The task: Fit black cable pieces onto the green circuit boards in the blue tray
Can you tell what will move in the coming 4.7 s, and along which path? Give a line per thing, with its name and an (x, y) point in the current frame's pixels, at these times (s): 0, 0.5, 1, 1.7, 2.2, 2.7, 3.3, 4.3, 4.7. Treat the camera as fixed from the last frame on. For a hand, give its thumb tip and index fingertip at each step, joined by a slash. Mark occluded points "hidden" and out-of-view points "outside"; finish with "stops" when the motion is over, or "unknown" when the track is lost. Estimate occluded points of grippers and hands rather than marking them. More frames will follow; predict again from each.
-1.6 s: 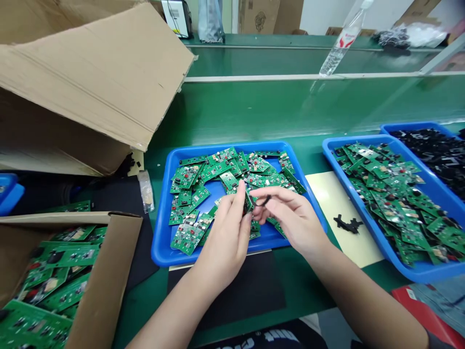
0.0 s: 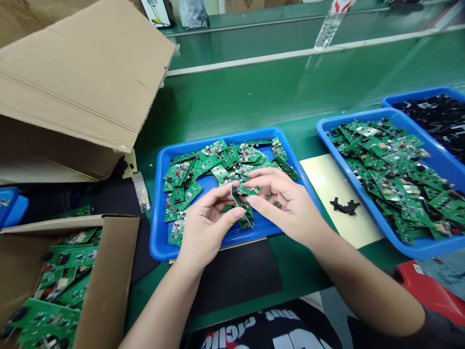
green circuit board: (243, 206) (243, 203) (251, 212) (249, 217) (247, 206) (251, 208) (247, 210) (245, 209) (246, 205)
thin black strip: (245, 191) (245, 194) (248, 193) (250, 196) (252, 188) (261, 187) (252, 197) (251, 202) (251, 200)
left hand: (247, 210)/(239, 185) (251, 212)/(244, 186) (252, 218)/(252, 198) (250, 222)/(253, 200) (246, 219)/(251, 192) (249, 218)/(259, 194) (248, 215)/(251, 190) (245, 213)/(248, 188) (248, 215)/(252, 191)
right hand: (249, 199)/(244, 190) (250, 203)/(250, 210) (257, 192)/(253, 198) (263, 190)/(257, 194) (252, 192)/(254, 198) (255, 193)/(263, 202) (259, 202)/(254, 208) (250, 207)/(254, 213) (256, 201)/(257, 207)

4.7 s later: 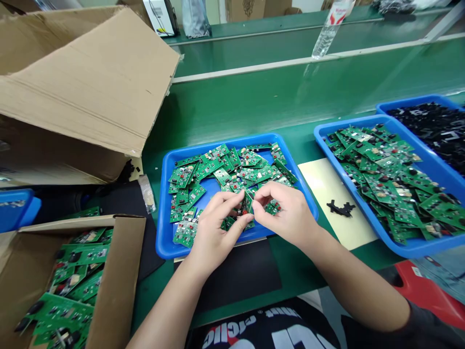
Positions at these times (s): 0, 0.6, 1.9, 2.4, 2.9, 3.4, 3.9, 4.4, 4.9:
green circuit board: (248, 207) (247, 214) (239, 215) (271, 192) (406, 194) hidden hidden hidden hidden
black foam sheet with yellow backing: (230, 274) (230, 274) (230, 274) (230, 274) (230, 274) (230, 274) (233, 285) (246, 294) (256, 294)
left hand: (249, 216)/(254, 193) (252, 216)/(255, 200) (242, 205)/(246, 213) (246, 203)/(249, 192) (256, 209)/(255, 197) (159, 298)/(170, 272) (188, 297)/(181, 271) (199, 303)/(204, 295) (203, 295)/(209, 281)
right hand: (256, 202)/(258, 208) (252, 199)/(247, 194) (235, 193)/(234, 194) (275, 164)/(271, 166) (408, 180)/(394, 184) (328, 221)/(321, 214) (222, 291)/(209, 284) (199, 294)/(194, 297) (218, 289)/(218, 295)

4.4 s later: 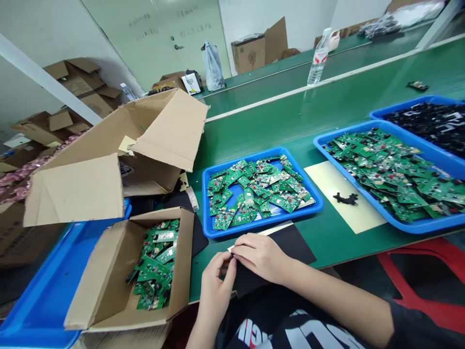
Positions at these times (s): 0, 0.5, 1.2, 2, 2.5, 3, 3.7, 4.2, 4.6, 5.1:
green circuit board: hidden hidden hidden hidden (271, 197) (262, 184) (249, 182) (258, 194) (260, 197) (263, 198)
thin black strip: hidden hidden (264, 230) (353, 223) (317, 182) (271, 174) (274, 177) (267, 183) (265, 188) (265, 188)
black foam sheet with yellow backing: (269, 258) (276, 257) (257, 250) stops
left hand: (235, 260)/(238, 258) (238, 258)/(241, 253) (261, 260)/(259, 242) (293, 207)/(286, 200) (283, 203)/(277, 200) (265, 185)/(266, 190) (257, 181)/(248, 191) (266, 190)/(263, 187) (264, 192)/(264, 191) (264, 189)/(266, 193)
right hand: (235, 253)/(232, 258) (247, 247)/(248, 254) (282, 222)/(282, 225) (363, 202)/(367, 200) (313, 155)/(309, 154) (272, 175)/(268, 171) (276, 177)/(268, 174) (271, 184)/(260, 173) (268, 190)/(257, 170) (270, 190)/(257, 171)

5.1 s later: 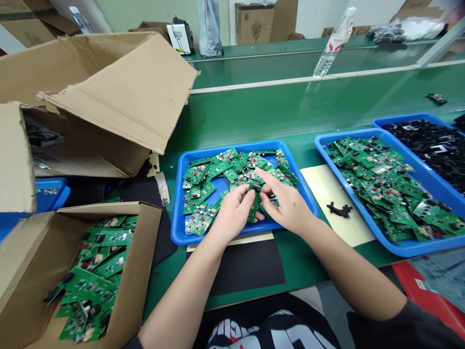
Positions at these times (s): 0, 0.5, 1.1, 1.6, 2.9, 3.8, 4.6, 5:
green circuit board: (254, 203) (254, 204) (254, 200) (256, 201) (264, 199) (265, 202) (244, 182) (260, 193)
thin black strip: (260, 193) (259, 193) (258, 188) (269, 183) (276, 189) (273, 185) (246, 180) (271, 211)
left hand: (256, 191)/(259, 198) (256, 191)/(254, 201) (257, 192)/(254, 204) (261, 192)/(257, 209) (268, 201)/(280, 194) (260, 200)/(264, 181) (248, 187)/(244, 168) (260, 198)/(262, 178)
right hand: (264, 195)/(254, 169) (264, 194)/(253, 172) (267, 187)/(258, 188) (284, 185)/(283, 162) (271, 191)/(266, 187) (278, 187)/(272, 189) (281, 208)/(271, 200) (282, 197)/(274, 192)

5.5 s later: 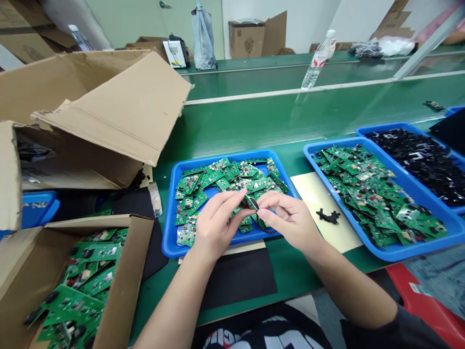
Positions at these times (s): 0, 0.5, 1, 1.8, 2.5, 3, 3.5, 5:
green circuit board: (252, 207) (259, 215) (263, 216) (266, 219) (264, 218) (264, 223) (263, 219) (258, 206)
thin black strip: (256, 206) (262, 212) (267, 216) (264, 206) (264, 197) (268, 203) (269, 205) (276, 228)
left hand: (251, 210)/(252, 192) (263, 228)/(264, 203) (272, 233)/(272, 207) (265, 223)/(271, 202) (260, 213)/(270, 195) (264, 220)/(274, 207) (271, 225)/(273, 209) (246, 208)/(256, 199)
right hand: (259, 211)/(260, 216) (263, 220)/(268, 226) (267, 223)/(272, 227) (270, 206)/(268, 204) (275, 197)/(271, 201) (279, 197)/(271, 202) (279, 208)/(268, 198) (263, 210)/(251, 199)

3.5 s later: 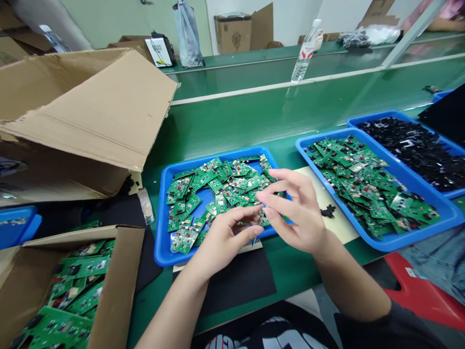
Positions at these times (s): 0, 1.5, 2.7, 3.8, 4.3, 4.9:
green circuit board: (256, 221) (249, 209) (253, 214) (251, 209) (250, 217) (250, 223)
thin black strip: (260, 207) (268, 230) (265, 224) (270, 230) (248, 209) hidden
left hand: (264, 227)/(266, 210) (238, 211)/(247, 201) (237, 213)/(249, 203) (251, 216)/(251, 197) (247, 216)/(255, 195) (244, 215)/(250, 201)
right hand: (271, 209)/(256, 201) (254, 212)/(242, 201) (252, 208)/(259, 221) (251, 212)/(256, 213) (253, 210)/(250, 220) (250, 211)/(247, 217)

